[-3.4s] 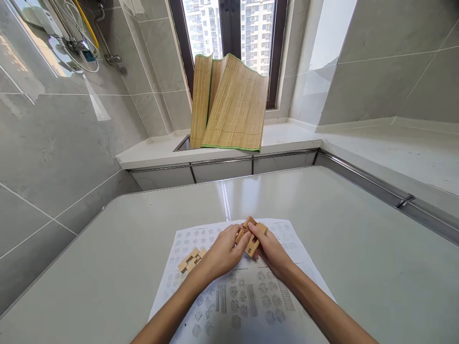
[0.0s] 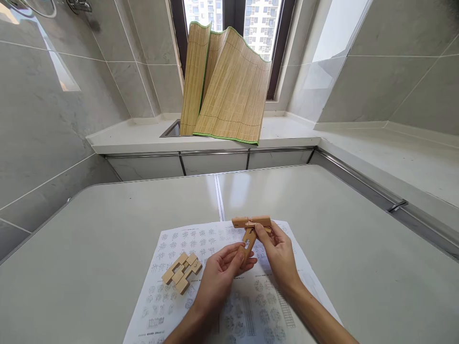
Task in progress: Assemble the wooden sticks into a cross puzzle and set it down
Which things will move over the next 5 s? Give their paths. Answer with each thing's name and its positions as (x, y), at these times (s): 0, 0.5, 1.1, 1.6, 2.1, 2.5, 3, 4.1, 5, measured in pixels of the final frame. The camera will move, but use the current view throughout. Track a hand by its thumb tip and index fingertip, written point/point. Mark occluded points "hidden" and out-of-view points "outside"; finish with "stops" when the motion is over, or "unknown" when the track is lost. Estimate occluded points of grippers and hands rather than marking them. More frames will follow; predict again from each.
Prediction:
brown slotted wooden stick: (247, 245) (244, 249) (240, 241) (236, 248) (234, 250) (235, 254) (235, 252) (240, 235) (254, 245)
brown notched wooden stick: (251, 221) (242, 231) (242, 224) (239, 229) (236, 233) (235, 235) (235, 234) (232, 242) (247, 252)
brown slotted wooden stick with logo: (254, 226) (253, 224) (252, 236) (248, 245) (242, 256) (241, 260) (241, 259) (237, 266) (280, 225)
left hand: (248, 251)/(248, 246) (241, 250)/(243, 246) (237, 250)/(240, 245) (237, 250)/(238, 244) (237, 249)/(236, 240) (237, 249)/(230, 239) (238, 250)/(230, 241) (239, 246)/(244, 257) (246, 257)/(251, 267)
right hand: (257, 224)/(250, 222) (255, 227)/(245, 220) (257, 233)/(245, 223) (253, 242)/(239, 228) (246, 252)/(234, 243) (247, 253)/(232, 245) (246, 255)/(233, 253) (240, 260)/(232, 264) (284, 217)/(282, 226)

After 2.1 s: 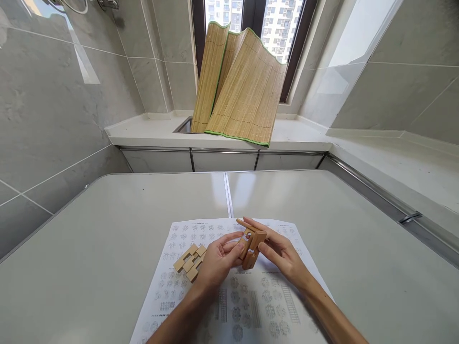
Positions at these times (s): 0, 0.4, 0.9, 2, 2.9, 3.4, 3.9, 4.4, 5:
brown slotted wooden stick: (245, 244) (245, 247) (245, 245) (252, 230) (264, 241) (277, 260) (276, 265) (276, 267) (279, 272)
brown notched wooden stick: (249, 226) (247, 228) (248, 228) (244, 235) (257, 246) (267, 259) (269, 264) (272, 267) hidden
brown slotted wooden stick with logo: (254, 248) (253, 252) (252, 251) (249, 257) (291, 223) (276, 232) (281, 246) (275, 260) (279, 264)
left hand: (249, 241)/(245, 235) (249, 242)/(239, 233) (250, 243)/(239, 235) (251, 240)/(253, 251) (256, 250)/(260, 261) (261, 263)/(261, 276) (263, 267)/(262, 280) (263, 270)/(264, 278) (263, 274)/(267, 281)
right hand: (258, 245)/(246, 236) (259, 246)/(244, 238) (258, 248)/(245, 245) (252, 252)/(243, 255) (296, 215)/(293, 225) (278, 220)/(272, 217) (275, 221)/(279, 237) (267, 232)/(272, 240) (265, 240)/(270, 236)

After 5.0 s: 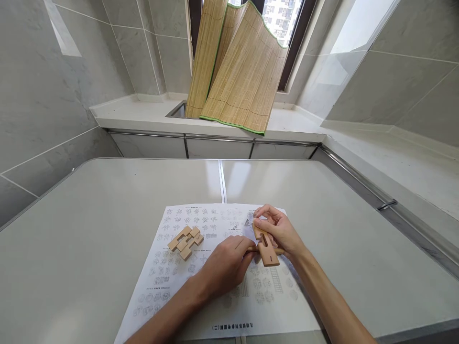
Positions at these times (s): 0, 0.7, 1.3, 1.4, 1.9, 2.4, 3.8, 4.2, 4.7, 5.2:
brown slotted wooden stick: (265, 250) (264, 248) (264, 247) (264, 247) (265, 250) (265, 249) (262, 244) (254, 234) (251, 229) (250, 229)
brown notched wooden stick: hidden hidden hidden hidden hidden hidden (259, 238) (250, 229) (246, 224) (247, 226)
brown slotted wooden stick with logo: (265, 244) (258, 240) (262, 243) (262, 243) (264, 244) (263, 245) (261, 247) (252, 238) stops
left hand: (251, 253)/(254, 258) (248, 249)/(252, 253) (249, 247)/(254, 255) (250, 247)/(255, 255) (251, 249)/(255, 256) (251, 250)/(255, 255) (250, 251)/(251, 255) (245, 242)/(247, 246) (241, 237)/(244, 240) (240, 237)/(241, 240)
right hand: (254, 222)/(259, 219) (257, 222)/(260, 219) (258, 224)/(260, 218) (258, 224)/(260, 218) (259, 225)/(260, 219) (258, 225)/(261, 220) (254, 222)/(255, 221) (252, 238)/(244, 220) (249, 245)/(242, 217) (250, 248)/(243, 223)

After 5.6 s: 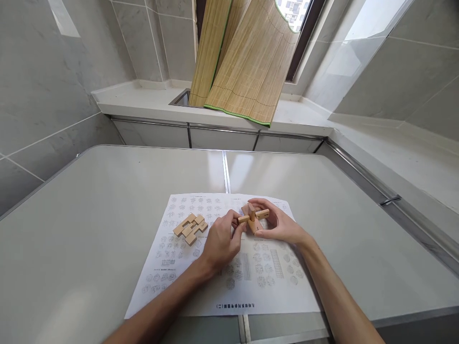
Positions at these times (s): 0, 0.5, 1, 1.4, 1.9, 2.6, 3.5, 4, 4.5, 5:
brown slotted wooden stick: (253, 216) (255, 211) (283, 193) (284, 194) stops
brown notched wooden stick: (252, 212) (256, 204) (286, 188) (286, 190) (283, 191) stops
brown slotted wooden stick with logo: (253, 223) (257, 215) (282, 195) (282, 197) (282, 200) (282, 204) stops
pale notched wooden stick: (184, 225) (184, 225) (184, 225) (184, 225) (184, 225) (184, 225) (190, 224) (202, 242) (207, 240) (213, 211)
pale notched wooden stick: (196, 233) (196, 233) (196, 233) (196, 233) (196, 233) (196, 233) (203, 229) (219, 239) (223, 240) (244, 210)
pale notched wooden stick: (193, 226) (193, 226) (193, 226) (193, 226) (193, 226) (193, 226) (199, 226) (213, 236) (218, 239) (218, 234)
left hand: (244, 224)/(245, 227) (243, 220)/(245, 218) (241, 223)/(244, 217) (242, 223)/(244, 218) (242, 224)/(246, 221) (243, 226)/(248, 224) (201, 238)/(193, 216) (211, 263)/(211, 223) (217, 255)/(216, 231) (219, 227)/(215, 201)
right hand: (254, 233)/(249, 203) (257, 223)/(254, 200) (276, 192)/(288, 188) (277, 191)/(289, 193) (276, 196)/(289, 193) (284, 195)/(289, 191) (246, 221)/(247, 229) (240, 226)/(238, 230) (222, 260)/(222, 231) (243, 217)/(238, 202)

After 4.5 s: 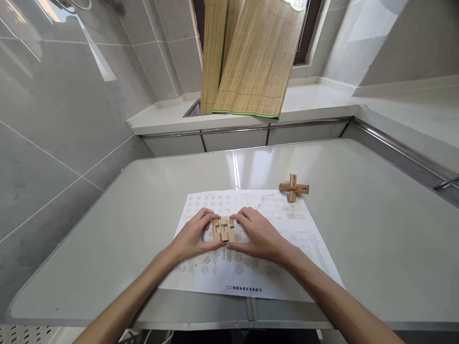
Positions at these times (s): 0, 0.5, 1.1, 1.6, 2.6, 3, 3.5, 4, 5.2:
pale notched wooden stick: (216, 230) (219, 205) (222, 212) (222, 218) (222, 217) (222, 217) (222, 217) (221, 219) (205, 246)
pale notched wooden stick: (231, 230) (247, 203) (236, 206) (227, 210) (229, 214) (229, 215) (227, 213) (226, 215) (206, 239)
left hand: (225, 243)/(224, 222) (223, 218)/(222, 196) (226, 227)/(224, 201) (227, 232)/(226, 205) (226, 230)/(227, 205) (226, 231)/(227, 206) (226, 231)/(226, 207) (225, 233)/(225, 208) (210, 258)/(206, 229)
right hand: (230, 247)/(229, 223) (243, 208)/(243, 196) (239, 213)/(234, 205) (236, 214)/(225, 207) (235, 216)/(233, 212) (234, 216)/(234, 213) (233, 215)/(235, 214) (232, 216)/(233, 216) (226, 235)/(221, 219)

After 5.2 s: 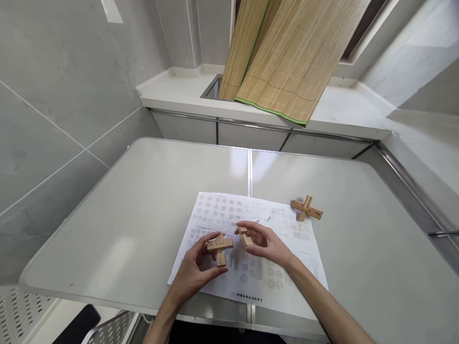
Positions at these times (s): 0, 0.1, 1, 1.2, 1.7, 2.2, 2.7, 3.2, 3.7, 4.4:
pale notched wooden stick: (220, 253) (223, 255) (234, 271) (243, 272) (255, 264) (240, 254) (236, 248) (273, 205) (286, 203) (289, 203)
pale notched wooden stick: (220, 245) (222, 246) (234, 261) (245, 263) (252, 256) (238, 247) (234, 255) (271, 206) (285, 205) (289, 207)
pale notched wooden stick: (245, 238) (246, 245) (246, 272) (251, 272) (259, 263) (244, 246) (240, 254) (274, 209) (288, 207) (291, 209)
left hand: (226, 267)/(220, 235) (228, 269)/(221, 236) (239, 289)/(236, 249) (245, 291)/(246, 250) (258, 285)/(255, 241) (247, 271)/(235, 234) (241, 262)/(233, 236) (237, 251)/(230, 232) (235, 251)/(234, 238) (194, 208)/(195, 206)
right hand: (245, 250)/(236, 227) (247, 251)/(235, 233) (247, 288)/(241, 254) (254, 289)/(246, 252) (257, 257)/(246, 244) (240, 249)/(249, 252) (241, 246)/(255, 262) (270, 208)/(266, 219) (286, 202)/(283, 211) (277, 208)/(278, 212)

